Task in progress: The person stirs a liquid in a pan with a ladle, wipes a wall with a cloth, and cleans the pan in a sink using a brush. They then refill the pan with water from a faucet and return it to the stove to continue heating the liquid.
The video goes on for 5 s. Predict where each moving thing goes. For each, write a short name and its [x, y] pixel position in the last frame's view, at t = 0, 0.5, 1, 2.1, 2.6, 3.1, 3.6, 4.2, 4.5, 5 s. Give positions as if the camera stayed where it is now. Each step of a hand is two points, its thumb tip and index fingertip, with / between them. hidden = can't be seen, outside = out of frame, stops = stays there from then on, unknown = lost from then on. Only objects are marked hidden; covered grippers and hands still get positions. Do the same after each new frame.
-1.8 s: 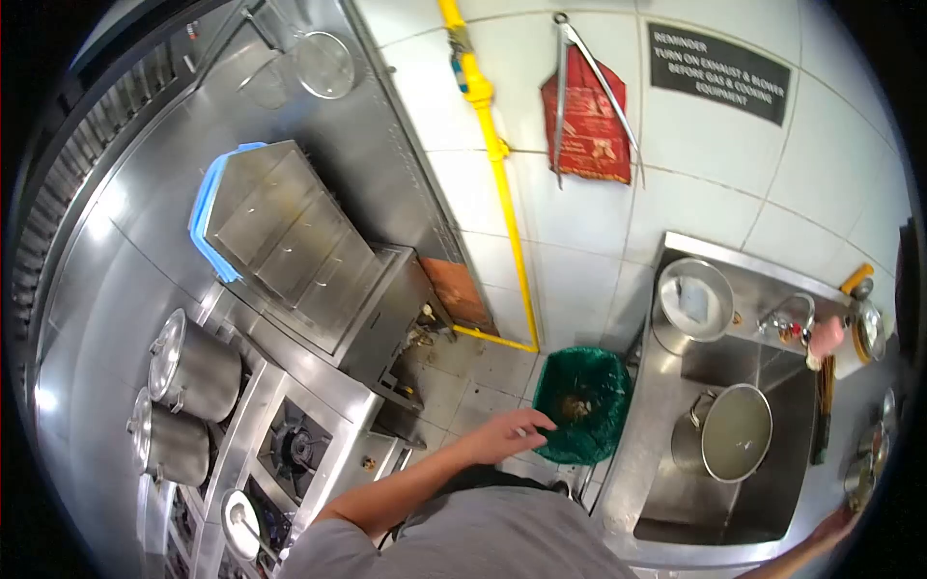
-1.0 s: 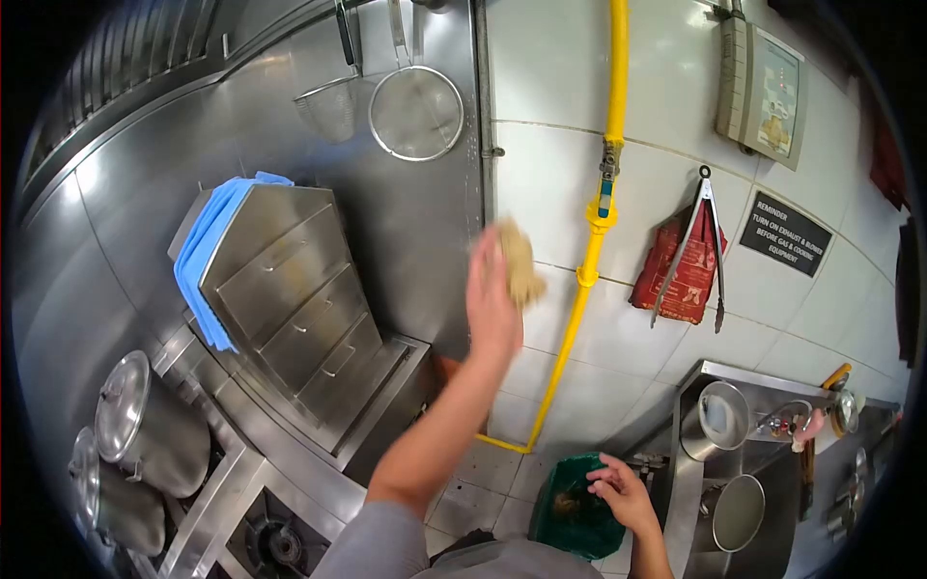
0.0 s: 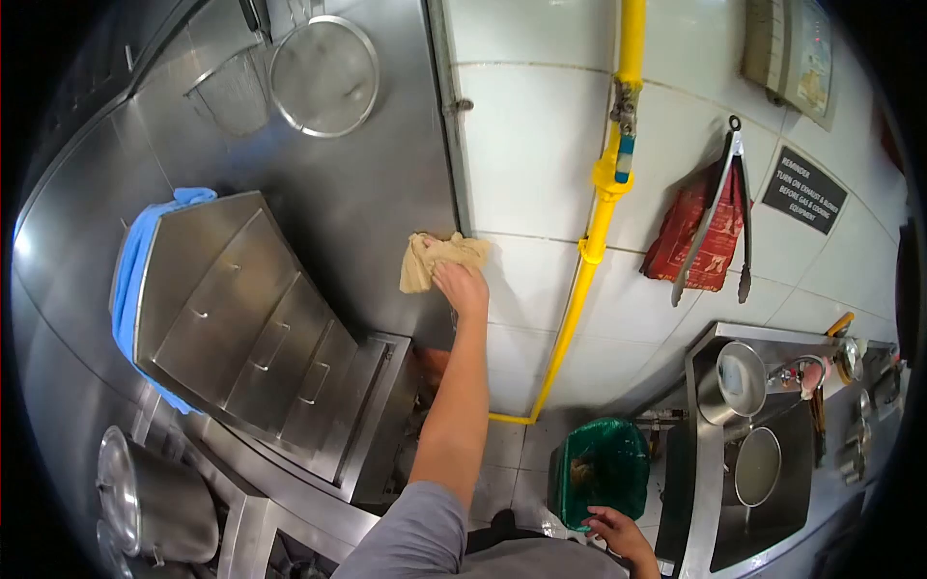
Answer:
beige wiping cloth: [439, 258] [465, 330] [483, 356] [726, 559] [770, 565] [819, 503] [818, 490] stops
left hand: [465, 259]/[453, 256] [474, 322]/[461, 318] [481, 351]/[485, 346] outside/[695, 575] [760, 570]/[763, 558] [840, 467]/[841, 461] [821, 508]/[825, 496] outside unknown
right hand: [592, 521]/[590, 508] [601, 530]/[597, 525] [609, 539]/[605, 534] [744, 559]/[740, 549] [808, 559]/[813, 545] [814, 528]/[822, 514] [811, 539]/[815, 527] [749, 578]/[748, 574] unknown

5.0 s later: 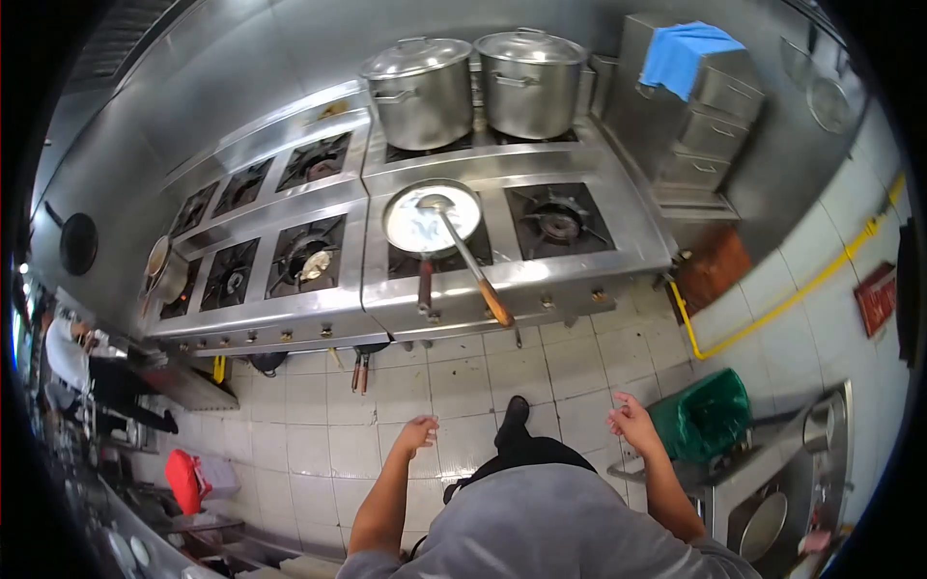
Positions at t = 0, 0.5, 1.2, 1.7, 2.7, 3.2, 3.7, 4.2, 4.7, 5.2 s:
frying pan with brown handle: [432, 219] [432, 219] [444, 211] [588, 323] [778, 546] [782, 536] stops
metal ladle with wooden handle: [465, 252] [460, 245] [496, 278] [599, 434] hidden hidden hidden hidden hidden hidden
soaked light blue rag: [424, 227] [424, 227] [438, 216] [576, 332] [772, 545] hidden [811, 553] [814, 550] [804, 555] [810, 546]
left hand: [435, 420]/[438, 420] [411, 285]/[435, 289] [419, 283]/[415, 283] [505, 418]/[497, 411] [732, 572]/[733, 567] [745, 570]/[743, 566] outside outside outside/[733, 578] outside
right hand: [612, 410]/[614, 394] [482, 293]/[486, 271] [499, 358]/[506, 355] [567, 523]/[581, 500] unknown

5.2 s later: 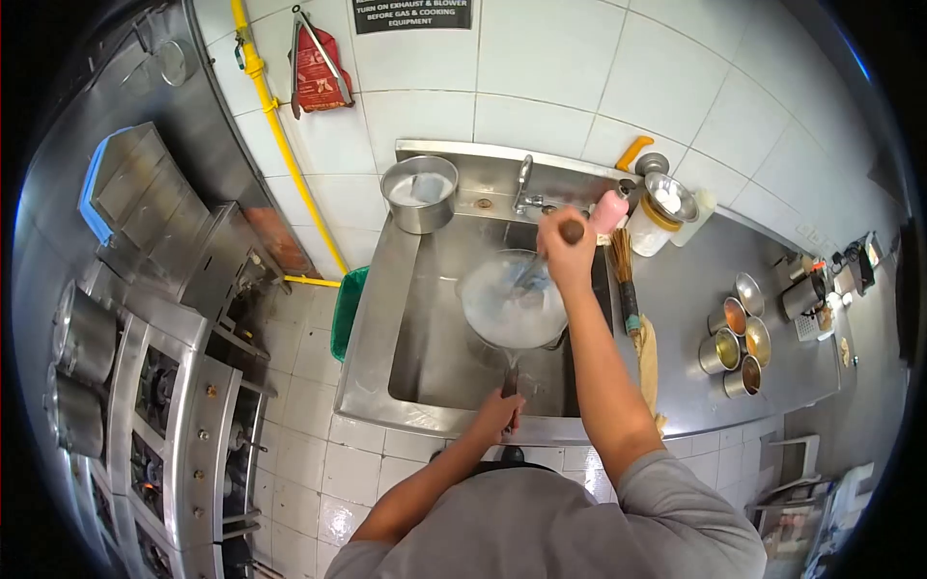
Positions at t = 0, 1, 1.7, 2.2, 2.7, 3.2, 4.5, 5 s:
metal ladle with wooden handle: [536, 266] [555, 265] [542, 256] [532, 266] [537, 272] [552, 247] [575, 245] [550, 272]
soaked light blue rag: [514, 289] [528, 284] [515, 307] [514, 296] [513, 287] hidden [502, 307] [523, 309]
right hand: [539, 220]/[550, 231] [560, 224]/[570, 233] [552, 189]/[560, 202] [535, 213]/[546, 226] [547, 219]/[556, 231] [572, 184]/[580, 199] [617, 170]/[622, 185] [545, 248]/[558, 258]

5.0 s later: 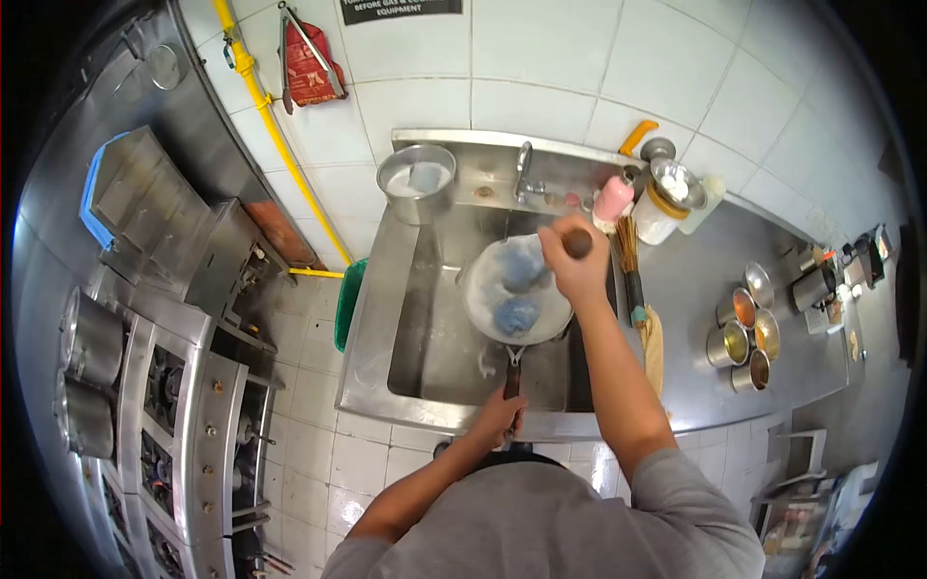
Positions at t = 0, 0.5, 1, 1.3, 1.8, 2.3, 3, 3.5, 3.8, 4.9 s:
metal ladle with wooden handle: [545, 268] [553, 288] [564, 250] [536, 264] [566, 274] [566, 283] [538, 272] [546, 270] [540, 278] [559, 277]
soaked light blue rag: [516, 307] [507, 272] [509, 281] [504, 276] [521, 283] [513, 291] [494, 304] [518, 274] [535, 286] [515, 284]
right hand: [539, 242]/[553, 253] [575, 248]/[585, 256] [619, 181]/[624, 196] [550, 212]/[559, 223] [589, 236]/[598, 250] [587, 257]/[598, 270] [540, 249]/[552, 258] [574, 239]/[585, 250] [564, 248]/[574, 257] [588, 240]/[600, 250]

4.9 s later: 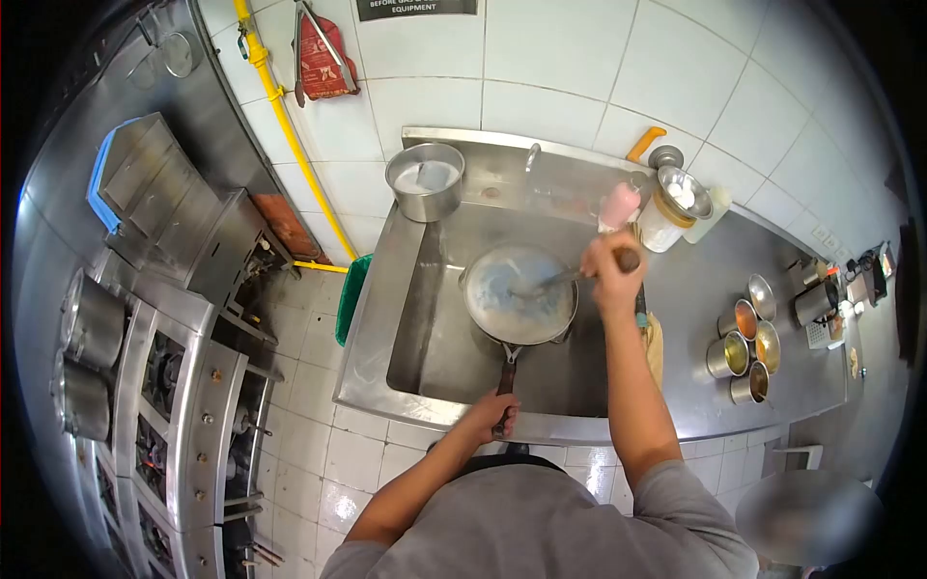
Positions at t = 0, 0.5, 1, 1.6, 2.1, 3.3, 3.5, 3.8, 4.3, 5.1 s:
metal ladle with wooden handle: [562, 278] [546, 263] [557, 297] [576, 262] [550, 276] [548, 303] [587, 292] [581, 248] [546, 319] [567, 274]
soaked light blue rag: [519, 284] [513, 297] [513, 278] [515, 306] [516, 297] [514, 285] [512, 282] [517, 286] [486, 295] [496, 299]
right hand: [593, 243]/[604, 254] [577, 197]/[586, 211] [577, 256]/[585, 268] [610, 203]/[620, 217] [573, 238]/[581, 250] [573, 272]/[583, 279] [644, 230]/[648, 244] [657, 188]/[660, 204] [573, 274]/[585, 284] [608, 220]/[618, 234]

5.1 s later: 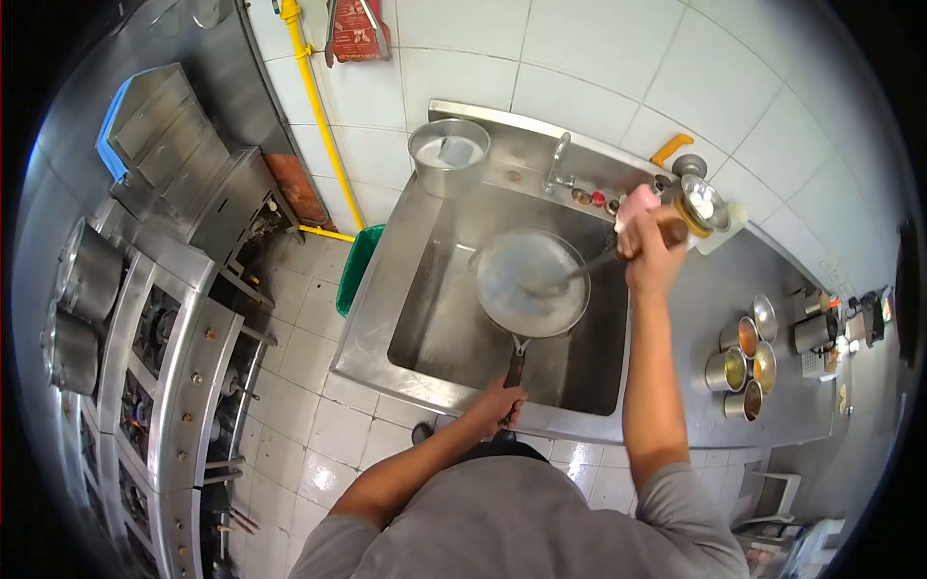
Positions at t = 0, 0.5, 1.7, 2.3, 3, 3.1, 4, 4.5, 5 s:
metal ladle with wooden handle: [594, 265] [592, 276] [576, 261] [579, 279] [624, 283] [606, 279] [606, 274] [604, 249] [568, 299]
soaked light blue rag: [519, 281] [545, 271] [524, 274] [537, 266] [570, 270] [569, 269] [571, 268] [530, 278] [524, 271]
right hand: [641, 217]/[649, 232] [625, 251]/[634, 261] [603, 238]/[610, 249] [605, 244]/[613, 254] [654, 243]/[659, 257] [633, 244]/[639, 256] [628, 255]/[634, 264] [653, 205]/[655, 224] [577, 282]/[590, 292]

